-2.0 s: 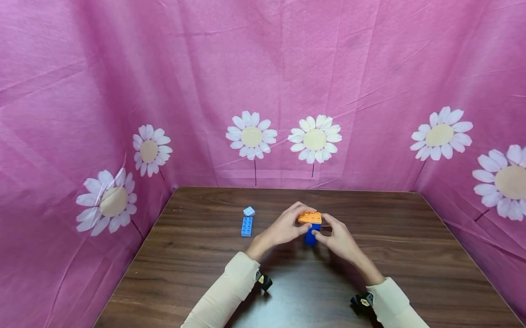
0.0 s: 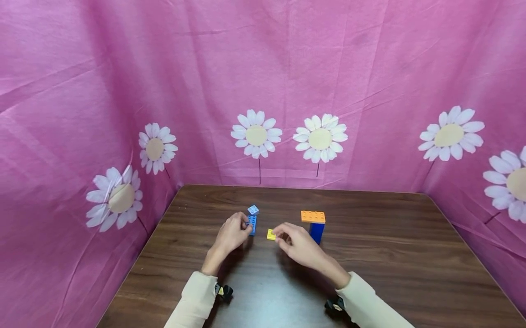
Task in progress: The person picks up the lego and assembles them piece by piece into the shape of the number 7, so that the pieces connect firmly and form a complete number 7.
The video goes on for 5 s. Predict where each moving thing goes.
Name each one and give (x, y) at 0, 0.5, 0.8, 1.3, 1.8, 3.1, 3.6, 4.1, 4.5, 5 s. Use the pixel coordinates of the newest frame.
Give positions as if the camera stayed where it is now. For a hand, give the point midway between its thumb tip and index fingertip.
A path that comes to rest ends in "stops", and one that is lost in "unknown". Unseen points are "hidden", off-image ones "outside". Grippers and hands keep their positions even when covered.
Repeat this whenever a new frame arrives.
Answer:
medium blue 2x4 lego brick: (252, 225) (251, 222) (252, 222) (254, 222) (257, 221) (266, 207) (274, 208) (274, 207) (274, 205) (278, 203)
small yellow lego plate: (271, 234) (271, 234) (271, 234) (271, 234) (271, 234) (272, 235) (273, 241) (273, 240) (272, 235) (277, 218)
left hand: (254, 227) (256, 227) (255, 228) (258, 226) (260, 223) (267, 206) (274, 206) (274, 204) (275, 201) (276, 198)
right hand: (279, 240) (263, 224) (262, 222) (261, 221) (266, 221) (274, 239) (276, 246) (276, 244) (276, 236) (281, 217)

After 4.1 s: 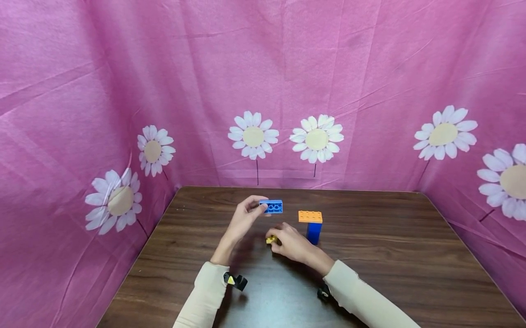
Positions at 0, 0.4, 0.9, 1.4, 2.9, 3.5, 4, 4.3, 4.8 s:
medium blue 2x4 lego brick: (271, 207) (271, 205) (275, 203) (276, 201) (282, 203) (284, 204) stops
small yellow lego plate: (270, 240) (270, 235) (274, 218) (275, 209) (275, 207) (278, 209) stops
left hand: (272, 204) (273, 201) (273, 198) (279, 200) (281, 204) (283, 204) (285, 204) stops
right hand: (274, 244) (273, 236) (278, 217) (281, 208) (286, 205) (288, 205) stops

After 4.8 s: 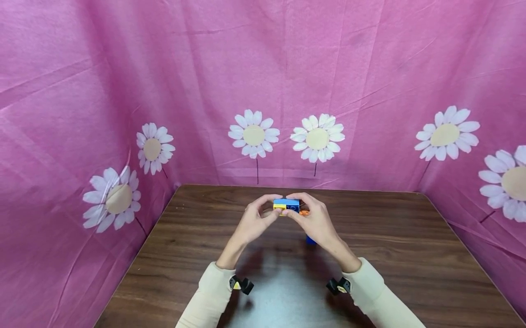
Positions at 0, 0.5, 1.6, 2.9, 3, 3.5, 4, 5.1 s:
medium blue 2x4 lego brick: (287, 203) (285, 204) (290, 209) (300, 211) stops
small yellow lego plate: (279, 208) (280, 213) hidden hidden hidden hidden hidden (296, 220)
left hand: (287, 206) (290, 202) (302, 210) (314, 213) (314, 213) (314, 214) (314, 214) (314, 209)
right hand: (290, 206) (289, 209) (317, 215) (321, 223) stops

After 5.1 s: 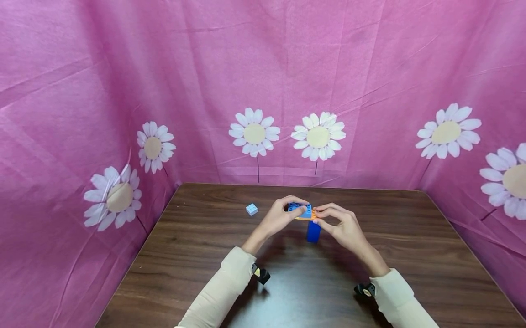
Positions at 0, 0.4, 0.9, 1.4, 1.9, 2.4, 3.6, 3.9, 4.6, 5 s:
left hand: (315, 208) (314, 208) (317, 212) (316, 212) (307, 204) (293, 198) (263, 203) (258, 205) (257, 210) (257, 210)

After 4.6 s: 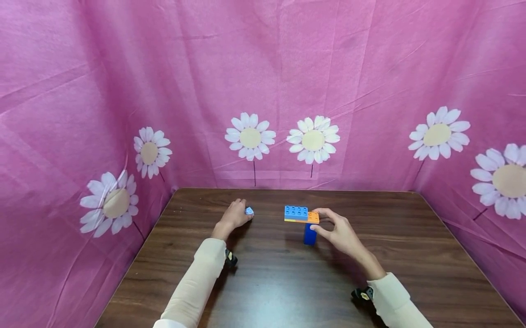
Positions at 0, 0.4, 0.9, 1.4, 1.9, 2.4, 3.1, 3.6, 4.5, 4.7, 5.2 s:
dark blue lego column: (310, 235) (310, 235) (310, 235) (309, 235) (305, 235) (299, 234) stops
orange lego plate: (312, 218) (312, 218) (312, 218) (310, 218) (306, 218) (299, 218) (299, 219) (300, 220) hidden hidden hidden
medium blue 2x4 lego brick: (296, 212) (296, 213) (296, 212) (294, 213) (290, 213) (283, 215) (290, 209) stops
small yellow lego plate: (290, 220) (290, 221) (290, 220) (288, 220) (284, 220) (277, 221) hidden hidden hidden hidden hidden
pale blue 2x2 lego brick: (249, 211) (248, 210) (250, 202) (262, 191) (275, 191) (284, 194) (301, 207) (301, 209) (301, 213) stops
left hand: (254, 213) (254, 213) (256, 205) (270, 193) (284, 193) (293, 197) (310, 210) (310, 212) (310, 217) stops
right hand: (318, 222) (319, 222) (319, 222) (317, 222) (312, 221) (304, 222) stops

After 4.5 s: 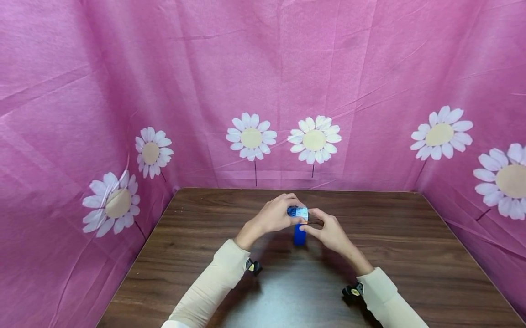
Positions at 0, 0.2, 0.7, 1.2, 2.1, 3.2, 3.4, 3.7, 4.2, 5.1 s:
dark blue lego column: (300, 236) (300, 236) (300, 236) (300, 236) (299, 235) (299, 235) (300, 234) (302, 233) (307, 228) (306, 223)
orange lego plate: hidden hidden hidden hidden hidden (295, 222) (294, 221) (295, 215) (297, 207) (298, 208)
medium blue 2x4 lego brick: (292, 211) (292, 212) (292, 212) (292, 213) (292, 213) (285, 213) (284, 213) (285, 207) (288, 201) (291, 201)
small yellow lego plate: hidden hidden hidden hidden hidden (283, 221) (283, 220) (283, 216) (285, 208) (287, 207)
pale blue 2x2 lego brick: (302, 213) (302, 214) (302, 215) (302, 215) (302, 215) (302, 215) (301, 214) (302, 208) (303, 201) (305, 202)
left hand: (311, 217) (310, 217) (310, 218) (310, 218) (310, 218) (284, 214) (284, 213) (284, 208) (286, 205) (289, 206)
right hand: (307, 223) (306, 223) (307, 223) (307, 223) (306, 223) (306, 222) (307, 226) (311, 223) (315, 218) (314, 215)

